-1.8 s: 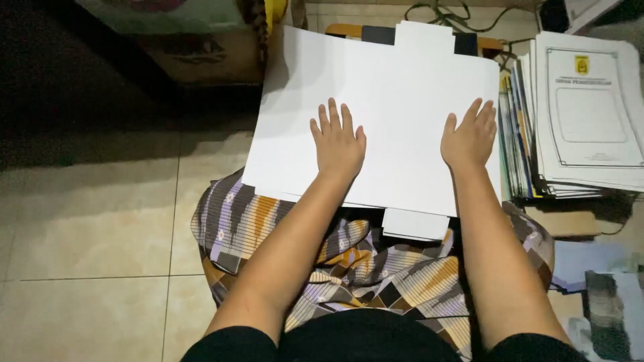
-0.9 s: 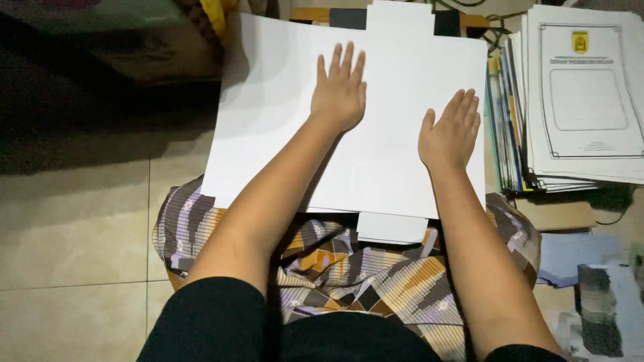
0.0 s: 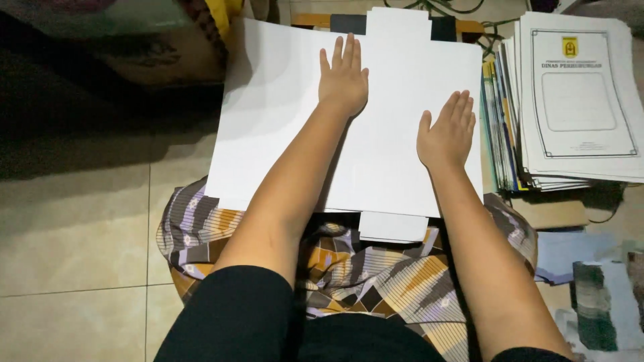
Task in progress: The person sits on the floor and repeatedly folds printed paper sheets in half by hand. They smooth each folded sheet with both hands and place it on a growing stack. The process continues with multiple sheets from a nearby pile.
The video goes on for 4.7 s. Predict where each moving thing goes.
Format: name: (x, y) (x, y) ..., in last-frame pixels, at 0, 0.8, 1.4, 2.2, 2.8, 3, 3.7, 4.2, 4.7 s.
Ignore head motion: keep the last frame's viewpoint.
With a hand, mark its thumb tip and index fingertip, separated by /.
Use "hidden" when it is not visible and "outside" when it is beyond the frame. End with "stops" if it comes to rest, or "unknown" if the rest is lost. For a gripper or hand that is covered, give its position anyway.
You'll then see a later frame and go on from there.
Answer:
white printed paper folder with yellow logo: (576, 93) (576, 93) (576, 93) (578, 93) (579, 87) (581, 89) (598, 71) (568, 104) (553, 68)
left hand: (363, 68)/(355, 44) (347, 145)/(345, 117) (350, 145)/(350, 117) (340, 147)/(351, 117) (341, 148)/(351, 117) (345, 147)/(350, 118) stops
right hand: (428, 112)/(457, 96) (444, 182)/(449, 162) (531, 153)/(545, 148) (535, 150)/(546, 148) (542, 108)/(560, 102) (527, 99)/(551, 102) (576, 98)/(581, 101) (517, 114)/(540, 118) (563, 86)/(568, 102)

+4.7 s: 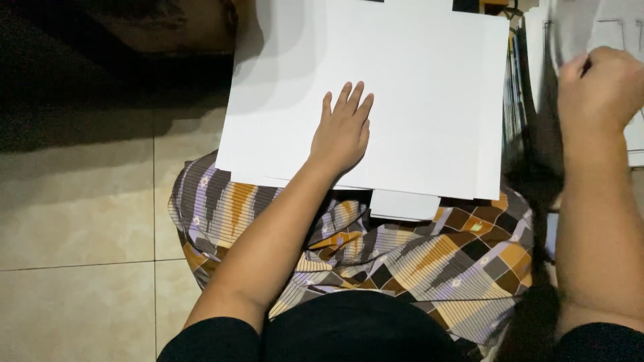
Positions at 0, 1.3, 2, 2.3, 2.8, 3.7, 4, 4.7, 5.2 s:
white printed paper folder with yellow logo: (582, 35) (439, 102) (423, 106) (426, 95) (369, 84) (369, 97) (369, 98) (359, 96) (363, 100)
left hand: (366, 124)/(368, 96) (366, 134)/(362, 103) (369, 148)/(366, 109) (370, 144)/(368, 109) (301, 64)/(324, 58) (377, 41)/(372, 13) (374, 95)/(369, 67) (346, 126)/(341, 98) (354, 128)/(341, 97)
right hand: (587, 58)/(592, 74) (502, 174)/(515, 154) (480, 170)/(494, 151) (542, 131)/(500, 102) (351, 157)/(369, 111) (392, 128)/(381, 118) (395, 123)/(380, 119) (356, 43)/(363, 18) (393, 70)/(398, 39)

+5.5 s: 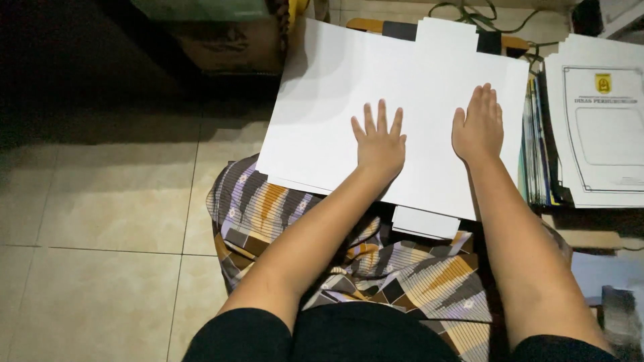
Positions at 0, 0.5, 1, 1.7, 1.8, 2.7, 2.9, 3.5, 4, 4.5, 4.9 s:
white printed paper folder with yellow logo: (392, 121) (389, 122) (396, 121) (389, 117) (390, 119) (386, 123) (387, 123) (383, 126) (387, 124) (381, 127) (390, 128)
left hand: (402, 137)/(396, 109) (412, 61)/(406, 36) (381, 135)/(385, 112) (365, 134)/(372, 110) (365, 135)/(373, 111) (383, 132)/(374, 105) (398, 106)/(396, 86) (400, 118)/(397, 92) (401, 156)/(397, 129) (404, 86)/(398, 60) (277, 105)/(250, 96)
right hand: (462, 112)/(481, 90) (458, 111)/(479, 87) (440, 124)/(464, 104) (381, 116)/(383, 93) (385, 108)/(385, 85) (475, 117)/(490, 98) (473, 111)/(488, 92) (470, 116)/(489, 93) (472, 116)/(489, 94) (469, 118)/(489, 97) (489, 123)/(498, 105)

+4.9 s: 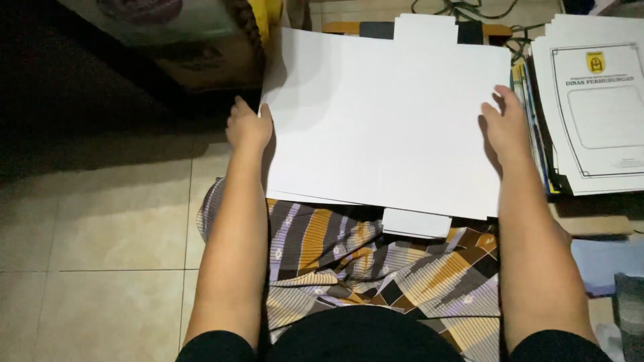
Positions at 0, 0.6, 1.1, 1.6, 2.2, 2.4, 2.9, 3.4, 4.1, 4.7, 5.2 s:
white printed paper folder with yellow logo: (382, 121) (405, 119) (391, 110) (391, 110) (391, 110) (391, 110) (391, 110) (391, 110) (391, 110) (391, 110) hidden
white printed paper folder with yellow logo: (602, 111) (602, 111) (602, 111) (620, 103) (619, 99) (610, 96) (437, 108) (440, 119) (439, 119) (443, 97) (388, 116)
left hand: (264, 106)/(236, 99) (294, 119)/(279, 86) (368, 132)/(357, 104) (367, 130)/(358, 102) (367, 130)/(358, 101) (366, 132)/(359, 104) (383, 152)/(383, 127) (385, 175)/(386, 127) (377, 178)/(382, 133) (373, 161)/(383, 132) (246, 91)/(246, 56)
right hand: (485, 109)/(495, 89) (561, 151)/(555, 141) (565, 169)/(591, 156) (577, 177)/(595, 161) (585, 166)/(599, 158) (631, 158)/(627, 145) (390, 205)/(390, 178) (492, 176)/(511, 168) (495, 179)/(509, 160) (447, 140)/(457, 120) (373, 173)/(404, 132)

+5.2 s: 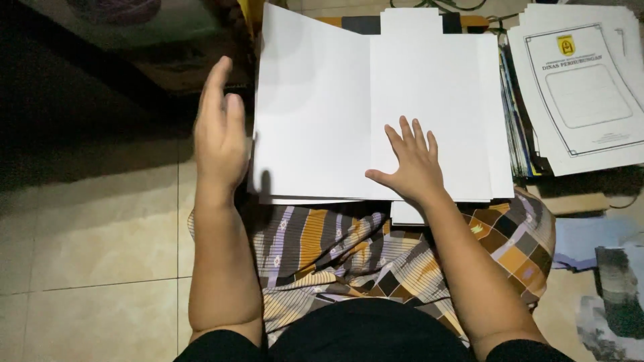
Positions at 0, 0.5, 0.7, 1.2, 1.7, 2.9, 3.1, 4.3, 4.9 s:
left hand: (230, 99)/(227, 64) (363, 101)/(371, 75) (385, 80)/(370, 52) (347, 125)/(343, 99) (343, 122)/(341, 94) (342, 116)/(337, 92) (342, 119)/(338, 93) (372, 149)/(365, 119) (381, 56)/(368, 31)
right hand: (362, 173)/(388, 130) (401, 148)/(390, 127) (401, 148)/(390, 127) (363, 168)/(359, 140) (364, 73)/(358, 48) (350, 105)/(361, 76) (351, 155)/(363, 125) (440, 72)/(462, 56) (437, 78)/(462, 60)

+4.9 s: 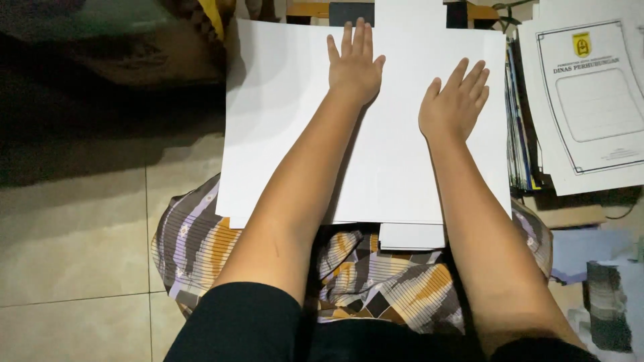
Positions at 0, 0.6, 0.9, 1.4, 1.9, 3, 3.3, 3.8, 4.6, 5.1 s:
left hand: (379, 55)/(365, 26) (362, 152)/(364, 118) (352, 143)/(348, 114) (350, 142)/(344, 106) (351, 138)/(338, 105) (349, 135)/(333, 105) (360, 141)/(348, 107) (380, 62)/(367, 30) (371, 182)/(368, 147) (382, 67)/(372, 34)
right hand: (440, 83)/(467, 63) (437, 83)/(468, 63) (357, 140)/(361, 108) (348, 57)/(357, 24) (446, 78)/(476, 55) (420, 58)/(436, 30) (447, 92)/(463, 66) (447, 94)/(468, 62) stops

